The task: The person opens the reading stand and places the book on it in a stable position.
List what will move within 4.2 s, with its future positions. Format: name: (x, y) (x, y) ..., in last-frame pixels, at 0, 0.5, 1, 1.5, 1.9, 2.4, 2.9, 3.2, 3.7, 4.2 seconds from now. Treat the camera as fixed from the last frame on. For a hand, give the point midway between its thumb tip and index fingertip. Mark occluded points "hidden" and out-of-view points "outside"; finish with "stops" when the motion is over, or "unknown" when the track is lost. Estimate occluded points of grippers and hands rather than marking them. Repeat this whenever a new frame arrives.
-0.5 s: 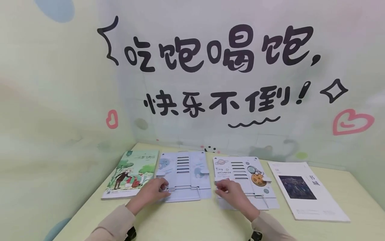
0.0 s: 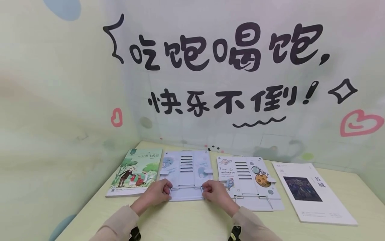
left hand: (166, 193) (166, 194) (164, 193) (164, 195) (164, 195) (165, 198) (159, 167) stops
right hand: (197, 191) (198, 192) (199, 194) (199, 196) (199, 196) (201, 194) (209, 168) (206, 166) stops

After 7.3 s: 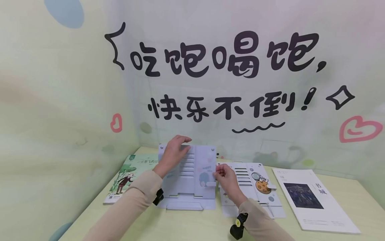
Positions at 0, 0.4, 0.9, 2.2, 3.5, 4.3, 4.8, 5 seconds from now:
lavender reading stand with elephant print: (187, 175) (186, 177) (187, 177) (180, 192) (178, 198) (178, 192) stops
left hand: (185, 143) (189, 146) (190, 147) (175, 165) (171, 170) (168, 158) (169, 157) (172, 157)
right hand: (209, 172) (209, 172) (212, 173) (209, 169) (210, 172) (214, 173) (203, 191) (200, 193)

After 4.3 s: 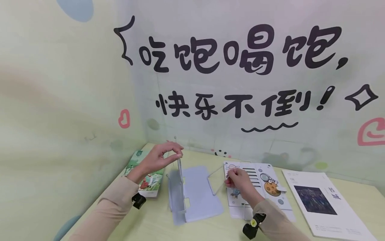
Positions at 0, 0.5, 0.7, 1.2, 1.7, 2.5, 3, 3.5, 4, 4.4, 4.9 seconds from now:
left hand: (176, 156) (177, 156) (179, 156) (184, 156) (187, 157) (196, 159) (199, 162) (199, 164) (201, 163) (187, 144) (186, 153)
right hand: (222, 173) (210, 190) (207, 193) (202, 196) (201, 197) (202, 198) (200, 200) (200, 200) (200, 204) (190, 211) (185, 208)

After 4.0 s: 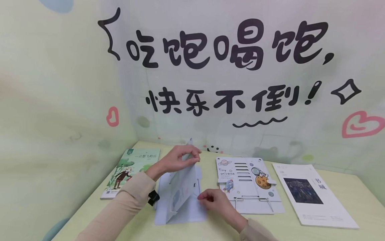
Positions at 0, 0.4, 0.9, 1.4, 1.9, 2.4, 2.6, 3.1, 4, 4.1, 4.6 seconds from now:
lavender reading stand with elephant print: (182, 187) (182, 185) (182, 185) (184, 184) (183, 174) (184, 168) (184, 166) (184, 164) stops
left hand: (193, 160) (179, 142) (178, 151) (175, 151) (163, 150) (155, 152) (154, 152) (153, 153) (153, 154) (153, 154) (127, 160)
right hand: (193, 200) (182, 208) (178, 206) (182, 202) (201, 180) (206, 165) (206, 162) (206, 160) (207, 158) (207, 156) (165, 188)

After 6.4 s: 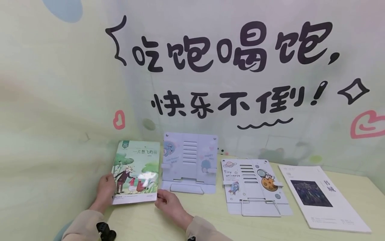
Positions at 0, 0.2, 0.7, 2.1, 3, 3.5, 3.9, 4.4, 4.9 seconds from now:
green illustrated book: (137, 171) (134, 172) (139, 169) (189, 136) (190, 148) (188, 155) stops
left hand: (103, 173) (101, 174) (105, 170) (163, 139) (165, 151) (162, 157) (162, 159) (165, 158) (207, 177)
right hand: (150, 196) (150, 196) (153, 180) (206, 146) (205, 156) (203, 162) (203, 163) (216, 166) (254, 179)

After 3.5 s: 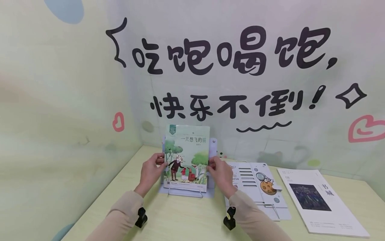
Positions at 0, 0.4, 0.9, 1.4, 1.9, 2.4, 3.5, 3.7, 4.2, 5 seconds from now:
left hand: (161, 159) (161, 161) (164, 160) (207, 180) (227, 199) (234, 207) (236, 209) stops
right hand: (202, 164) (202, 165) (215, 168) (254, 182) (274, 198) (270, 205) stops

